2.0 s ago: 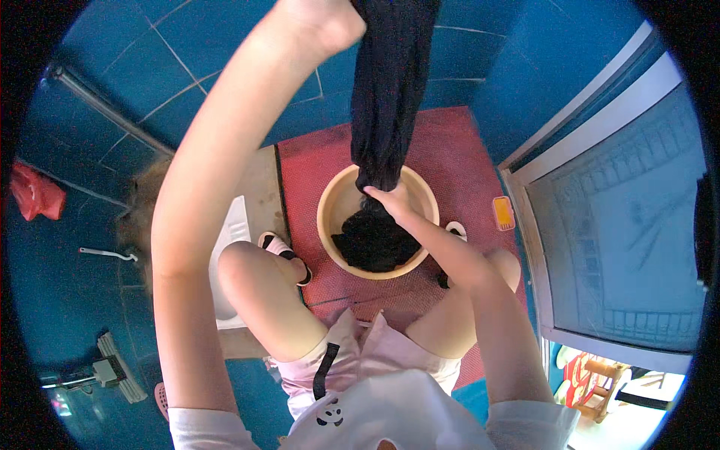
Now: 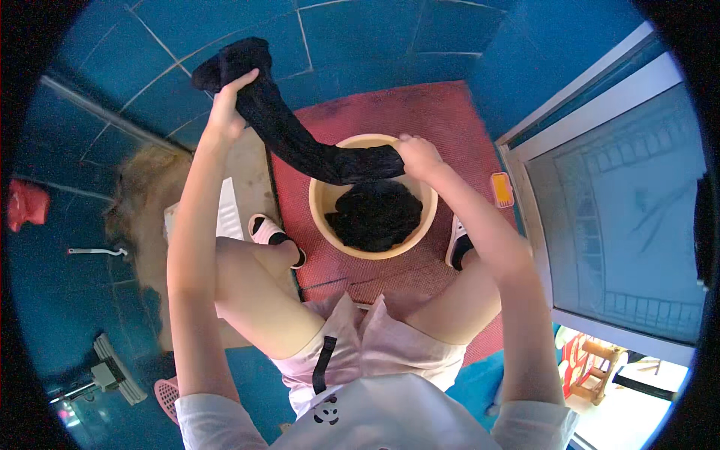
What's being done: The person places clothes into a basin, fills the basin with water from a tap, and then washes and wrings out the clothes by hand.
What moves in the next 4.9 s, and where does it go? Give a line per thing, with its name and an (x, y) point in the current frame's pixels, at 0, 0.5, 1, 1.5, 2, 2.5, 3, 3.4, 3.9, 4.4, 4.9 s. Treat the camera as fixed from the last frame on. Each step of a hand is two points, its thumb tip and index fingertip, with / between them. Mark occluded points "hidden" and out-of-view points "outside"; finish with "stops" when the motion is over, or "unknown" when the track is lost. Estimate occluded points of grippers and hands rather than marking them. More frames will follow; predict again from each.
navy drawstring garment: (290, 135) (344, 131) (366, 147) (342, 99) (324, 97) (371, 181) (364, 161) (370, 154) (367, 173) (375, 157) (388, 185)
left hand: (254, 73)/(258, 67) (348, 137)/(344, 106) (386, 145)/(380, 99) (331, 76)/(343, 73) (298, 70)/(327, 61) (365, 195)/(369, 182) (350, 196)/(348, 195) (356, 193)/(358, 192) (365, 214)/(376, 207) (329, 92)/(340, 103) (408, 93)/(422, 117)
right hand: (406, 156)/(399, 149) (370, 128)/(364, 122) (391, 122)/(387, 93) (378, 201)/(398, 132) (367, 152)/(369, 120) (387, 144)/(376, 114) (387, 173)/(392, 173) (398, 170)/(389, 157) (375, 150)/(368, 142) (397, 124)/(384, 121) (417, 160)/(397, 159)

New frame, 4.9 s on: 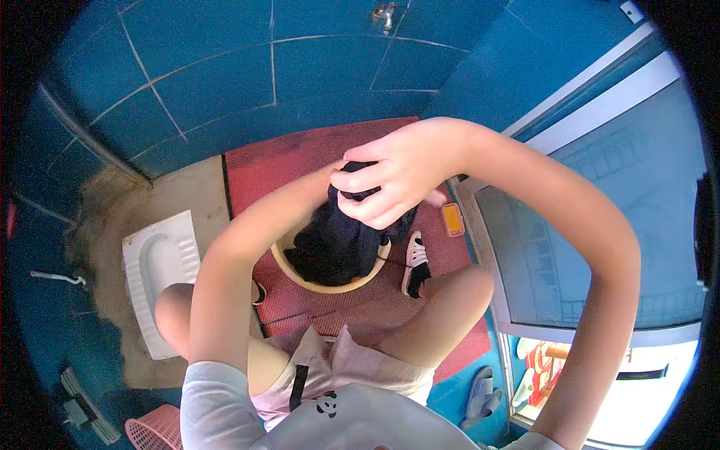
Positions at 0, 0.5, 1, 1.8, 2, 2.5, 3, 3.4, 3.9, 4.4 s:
navy drawstring garment: (358, 223) (361, 192) (351, 186) (339, 166) (341, 165) (345, 160) (348, 191) (358, 208) (349, 163) (361, 208)
left hand: (377, 136)/(387, 158) (350, 207)/(369, 201) (327, 194)/(336, 178) (327, 159)/(330, 147) (327, 158)/(331, 144) (335, 162)/(335, 141) (347, 197)/(361, 171) (345, 188)/(355, 174) (323, 188)/(338, 187) (338, 213)/(349, 204)
right hand: (388, 202)/(371, 202) (425, 175)/(413, 168) (372, 199)/(373, 184) (353, 197)/(343, 194) (355, 194)/(342, 187) (381, 187)/(394, 139) (374, 179)/(347, 169) (358, 187)/(355, 181) (357, 218)/(344, 221) (392, 195)/(388, 190)

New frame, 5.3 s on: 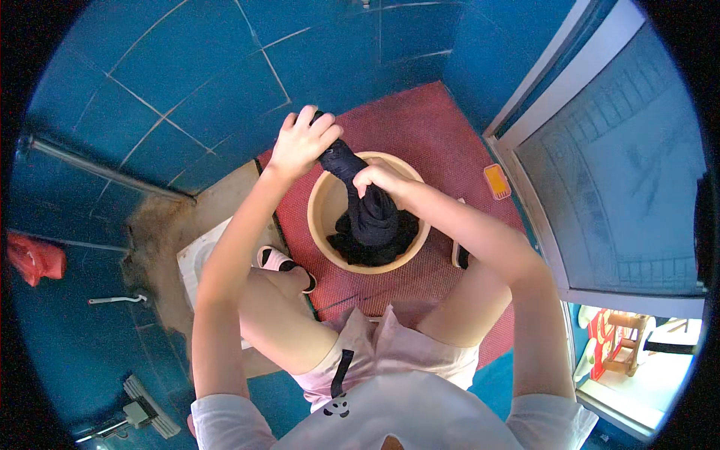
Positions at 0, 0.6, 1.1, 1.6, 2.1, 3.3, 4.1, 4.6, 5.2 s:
navy drawstring garment: (360, 189) (373, 206) (378, 192) (370, 216) (373, 227) (426, 146) stops
black garment: (374, 246) (374, 246) (374, 246) (374, 246) (374, 246) (381, 220) (380, 210) (381, 173) (436, 162)
left hand: (326, 141)/(336, 131) (347, 190)/(342, 162) (370, 200)/(339, 158) (350, 189)/(339, 162) (356, 187)/(352, 175) (364, 219)/(357, 211) (378, 211)/(373, 196) (341, 177)/(339, 153) (367, 138)/(348, 106)
right hand: (356, 190)/(354, 189) (371, 189)/(371, 189) (392, 162)/(385, 164) (380, 199)/(366, 201) (380, 220)/(361, 217) (435, 153)/(434, 139) (424, 197)/(420, 191) (399, 181)/(395, 155) (373, 114)/(384, 95)

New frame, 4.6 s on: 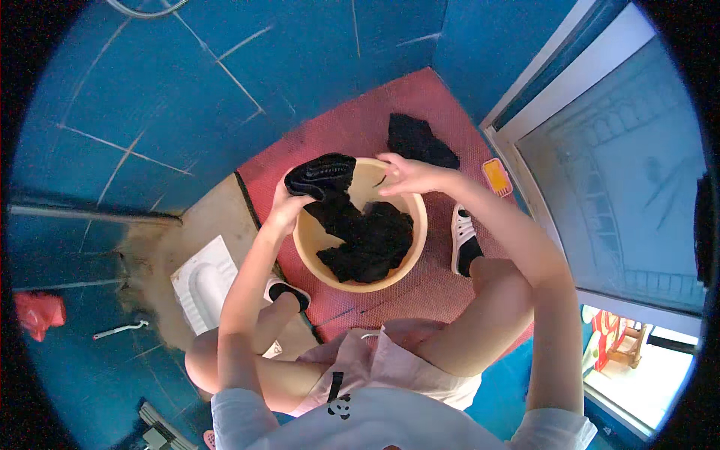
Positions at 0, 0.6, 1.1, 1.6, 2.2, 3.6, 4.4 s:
black garment: (354, 223) (347, 269) (332, 265) (322, 249) (370, 239) (354, 240) (351, 241)
left hand: (320, 200)/(315, 171) (335, 175)/(308, 133) (303, 194)/(315, 183) (311, 184)/(326, 182) (349, 203)/(336, 206) (338, 216)/(343, 215) (353, 214)/(335, 205)
right hand: (385, 197)/(379, 165) (338, 147)/(352, 115) (319, 190)/(324, 186) (327, 178)/(328, 180) (353, 211)/(374, 192) (345, 214)/(352, 210) (352, 214)/(355, 205)

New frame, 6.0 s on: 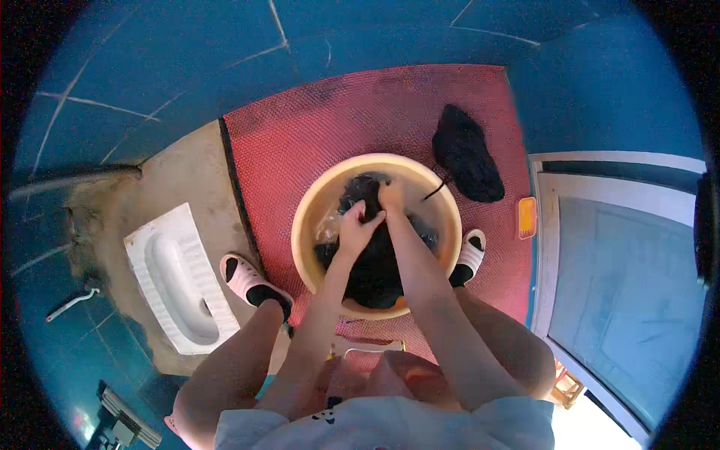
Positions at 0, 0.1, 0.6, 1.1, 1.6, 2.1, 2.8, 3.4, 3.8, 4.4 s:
black garment: (374, 247) (367, 247) (378, 245) (365, 244) (369, 238) (334, 242) (368, 244) (359, 241) stops
left hand: (383, 215)/(363, 219) (355, 208)/(344, 216) (330, 216)/(322, 204) (338, 229)/(342, 228) (352, 202)/(345, 205) (298, 214)/(302, 209) (350, 215)/(353, 208) (325, 200)/(317, 200) (366, 217)/(355, 200) (346, 184)/(336, 186)
right hand: (379, 179)/(386, 180) (357, 194)/(368, 194) (339, 209)/(342, 195) (374, 188)/(371, 183) (331, 253)/(343, 253) (290, 237)/(298, 240) (366, 200)/(368, 206) (375, 205)/(391, 195) (365, 228)/(395, 219) (363, 191)/(370, 183)

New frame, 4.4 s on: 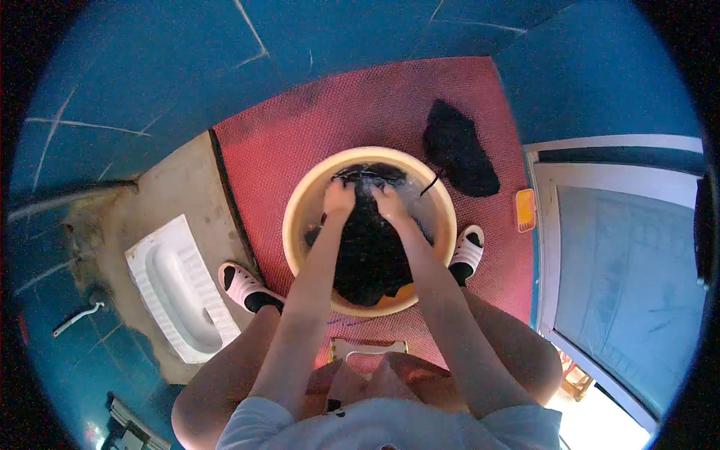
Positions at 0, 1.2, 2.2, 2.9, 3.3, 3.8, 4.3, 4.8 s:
black garment: (369, 238) (375, 253) (360, 281) (350, 271) (363, 268) (371, 235) (356, 242) (365, 239)
left hand: (352, 184)/(343, 186) (326, 237)/(335, 226) (194, 214)/(184, 209) (183, 215)/(176, 208) (207, 230)/(203, 219) (322, 237)/(308, 226) (377, 217)/(358, 204) (369, 199)/(362, 200)
right hand: (370, 191)/(376, 183) (422, 230)/(423, 210) (481, 242)/(461, 236) (476, 215)/(476, 216) (451, 218)/(455, 210) (420, 211)/(423, 206) (393, 198)/(395, 198) (383, 203)/(387, 199)

